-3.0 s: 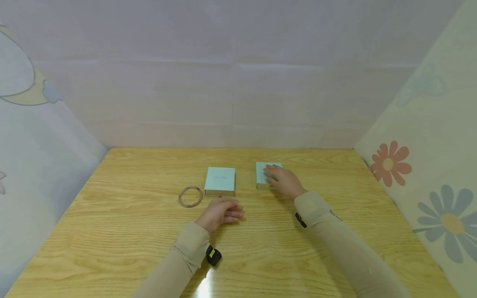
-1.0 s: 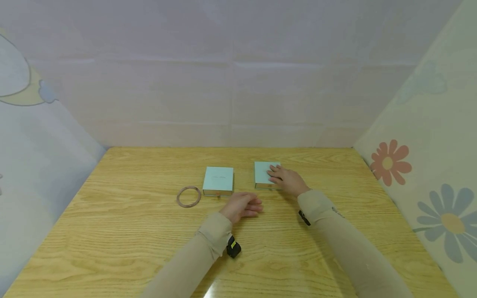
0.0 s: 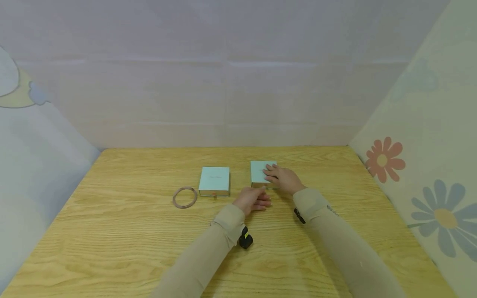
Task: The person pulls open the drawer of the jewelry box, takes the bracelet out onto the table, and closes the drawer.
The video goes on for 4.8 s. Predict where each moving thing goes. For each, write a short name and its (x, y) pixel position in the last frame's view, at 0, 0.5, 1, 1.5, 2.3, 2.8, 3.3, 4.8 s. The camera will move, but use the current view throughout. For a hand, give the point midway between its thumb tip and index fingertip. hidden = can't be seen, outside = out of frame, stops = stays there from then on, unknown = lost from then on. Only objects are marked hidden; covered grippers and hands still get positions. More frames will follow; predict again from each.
left hand: (272, 190) (275, 189) (273, 187) (273, 188) (274, 191) (275, 192) (275, 195) (276, 200)

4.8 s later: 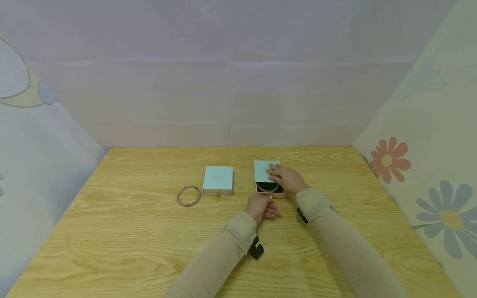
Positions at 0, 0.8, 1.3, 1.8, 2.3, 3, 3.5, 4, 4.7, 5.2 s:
mauve bangle bracelet: (268, 186) (268, 186) (268, 186) (268, 186) (273, 188) (274, 188) (273, 187) (269, 187) (258, 186) (253, 189)
left hand: (280, 199) (279, 204) (280, 205) (279, 194) (282, 193) (280, 193) (277, 195) (273, 191) (255, 186) (249, 190)

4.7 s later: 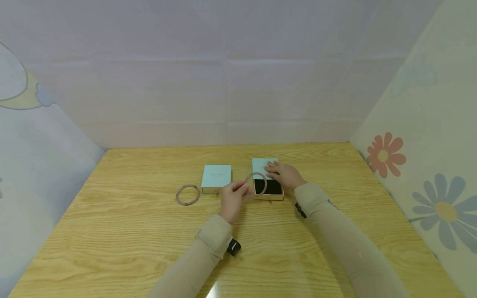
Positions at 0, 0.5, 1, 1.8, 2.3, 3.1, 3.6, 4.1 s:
mauve bangle bracelet: (256, 184) (252, 187) (247, 192) (243, 198) stops
left hand: (253, 184) (248, 188) (243, 193) (240, 199) (239, 201) (240, 205) stops

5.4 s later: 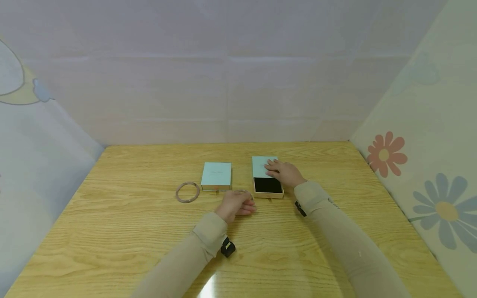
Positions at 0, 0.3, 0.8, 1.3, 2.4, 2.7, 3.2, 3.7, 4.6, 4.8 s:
left hand: (255, 194) (262, 197) (271, 198) (275, 196) (278, 196) (277, 195) (276, 193) (276, 191) (276, 188) (275, 187)

